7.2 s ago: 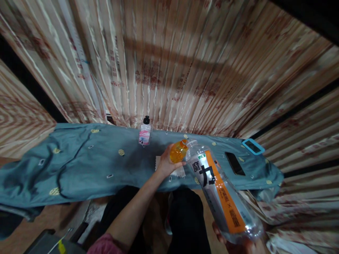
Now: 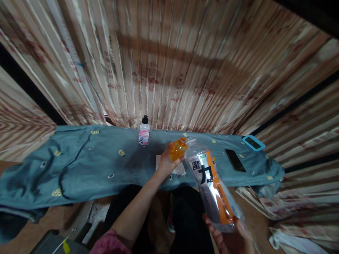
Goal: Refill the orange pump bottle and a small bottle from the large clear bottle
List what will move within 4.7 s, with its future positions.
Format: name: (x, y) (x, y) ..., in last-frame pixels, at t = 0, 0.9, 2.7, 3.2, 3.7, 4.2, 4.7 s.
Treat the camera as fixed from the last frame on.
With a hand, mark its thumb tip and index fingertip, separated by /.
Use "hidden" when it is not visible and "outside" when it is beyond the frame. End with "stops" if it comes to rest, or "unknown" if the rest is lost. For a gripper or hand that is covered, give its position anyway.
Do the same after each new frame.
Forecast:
large clear bottle with orange and silver label: (211, 186) (160, 185) (124, 157) stops
orange pump head with dip tube: hidden (221, 168) (211, 160) (246, 215) (259, 177) (276, 127) (195, 131)
left hand: (182, 158)/(177, 145) (170, 205)/(157, 184) (133, 198)/(113, 178) unknown
right hand: (236, 214)/(220, 205) (188, 206)/(169, 205) (210, 162)/(213, 162) (243, 209)/(246, 214) unknown

